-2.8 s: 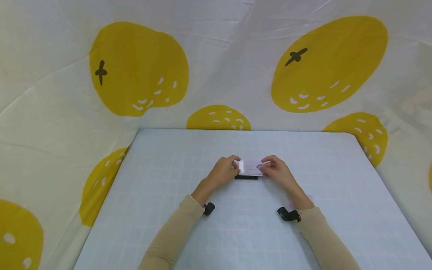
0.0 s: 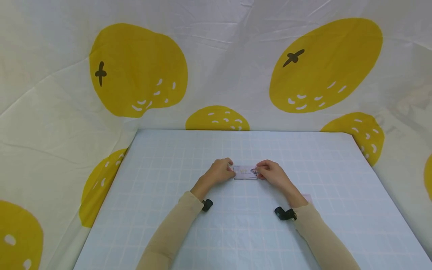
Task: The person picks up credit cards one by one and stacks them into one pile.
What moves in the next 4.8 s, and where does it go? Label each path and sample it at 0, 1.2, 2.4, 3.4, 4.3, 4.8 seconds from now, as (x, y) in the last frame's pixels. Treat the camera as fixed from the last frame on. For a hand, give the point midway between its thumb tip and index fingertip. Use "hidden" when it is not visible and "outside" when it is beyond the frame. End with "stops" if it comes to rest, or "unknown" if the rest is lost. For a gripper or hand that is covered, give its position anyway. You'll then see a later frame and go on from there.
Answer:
left hand: (233, 170) (276, 194) (290, 203) (290, 203) (292, 200) (289, 194)
right hand: (258, 168) (300, 181) (312, 203) (312, 203) (314, 198) (311, 191)

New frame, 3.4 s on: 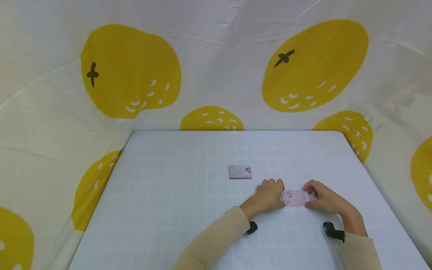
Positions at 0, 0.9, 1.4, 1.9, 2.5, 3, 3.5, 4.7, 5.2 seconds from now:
pink floral card: (295, 198) (295, 197) (292, 192) (282, 183) (266, 172) (250, 167) (241, 165) (240, 170) (240, 171)
left hand: (284, 201) (285, 198) (283, 192) (274, 181) (255, 168) (239, 165) (229, 164) (228, 167) (229, 167)
right hand: (305, 200) (307, 195) (304, 188) (295, 179) (277, 169) (262, 164) (253, 162) (251, 166) (250, 166)

